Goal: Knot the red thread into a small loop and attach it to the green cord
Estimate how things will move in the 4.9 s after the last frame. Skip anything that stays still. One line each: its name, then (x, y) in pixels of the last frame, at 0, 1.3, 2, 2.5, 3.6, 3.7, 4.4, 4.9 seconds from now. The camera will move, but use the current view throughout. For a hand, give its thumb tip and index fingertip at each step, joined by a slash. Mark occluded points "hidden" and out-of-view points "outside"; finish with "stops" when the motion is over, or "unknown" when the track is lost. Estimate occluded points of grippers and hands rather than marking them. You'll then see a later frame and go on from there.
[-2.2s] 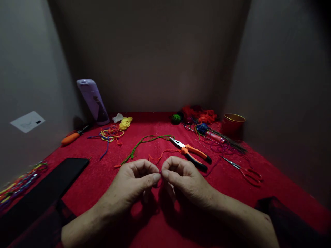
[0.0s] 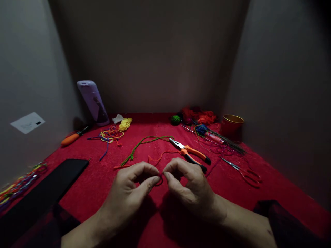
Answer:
right hand: (167, 175)/(165, 178) (166, 171)/(167, 177) (164, 175)/(162, 179) (167, 174)/(166, 180) (166, 175)/(157, 171) (166, 174)/(159, 176) (166, 176)/(160, 178) (166, 177)/(161, 179)

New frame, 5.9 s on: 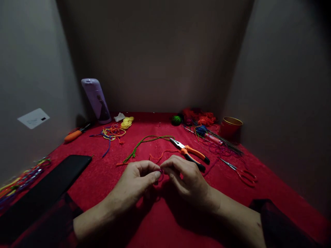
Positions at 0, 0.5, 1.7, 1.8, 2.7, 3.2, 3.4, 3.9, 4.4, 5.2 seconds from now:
thin dark red thread loop: (162, 175) (162, 174) (163, 174) (163, 173) (164, 176) (166, 175) (165, 176) (158, 168) stops
red-handled scissors: (238, 172) (238, 172) (238, 172) (238, 172) (238, 172) (240, 169) (247, 172) (185, 174) (174, 182) (175, 181)
left hand: (162, 173)/(161, 175) (164, 171)/(163, 175) (164, 171)/(163, 175) (165, 171)/(163, 176) (168, 175)/(163, 182) (169, 172)/(165, 178) (167, 173)/(165, 179) (161, 164)/(158, 169) (160, 166)/(160, 169) (160, 167)/(159, 169)
right hand: (167, 169)/(162, 173) (166, 169)/(163, 171) (168, 167)/(164, 169) (167, 168)/(163, 171) (198, 151)/(192, 151) (251, 172)/(244, 171) (258, 178)/(248, 170) (194, 182)/(187, 172) (175, 191)/(176, 178) (180, 185)/(176, 179)

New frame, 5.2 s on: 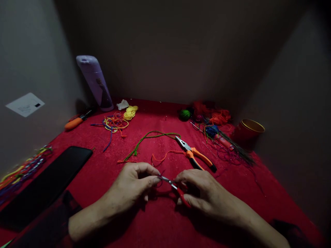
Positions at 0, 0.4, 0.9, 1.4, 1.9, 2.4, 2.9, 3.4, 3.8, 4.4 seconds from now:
thin dark red thread loop: (160, 180) (160, 181) (161, 181) (160, 181) (161, 183) (163, 188) (165, 185) (164, 184) (163, 184) (160, 179)
red-handled scissors: (176, 189) (177, 190) (178, 190) (180, 184) (177, 181) (167, 186) (176, 188) (217, 172) (263, 184) (273, 195)
left hand: (163, 178)/(161, 178) (163, 179)/(162, 180) (162, 179)/(162, 180) (162, 178)/(161, 179) (163, 180)/(161, 184) (168, 187)/(165, 193) (168, 184)/(167, 189) (167, 182)/(163, 185) (168, 180)/(163, 185) (163, 176)/(160, 179)
right hand: (182, 195)/(179, 189) (181, 201)/(180, 191) (181, 201)/(180, 191) (182, 194)/(180, 189) (182, 186)/(176, 178) (175, 189)/(167, 185) (178, 187)/(171, 179) (217, 173)/(210, 168) (277, 189)/(274, 193) (179, 222)/(175, 222)

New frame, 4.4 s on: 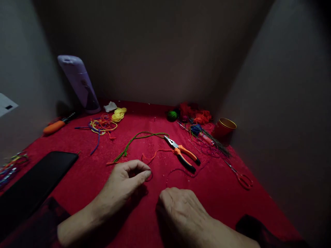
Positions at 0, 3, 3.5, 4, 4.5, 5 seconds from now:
thin dark red thread loop: (151, 175) (149, 174) (146, 169) (149, 171) (149, 173) (149, 174)
left hand: (153, 172)/(150, 175) (152, 170)/(150, 173) (146, 162)/(145, 166) (148, 167)/(147, 168) (149, 170)/(149, 174) (150, 170)/(148, 178)

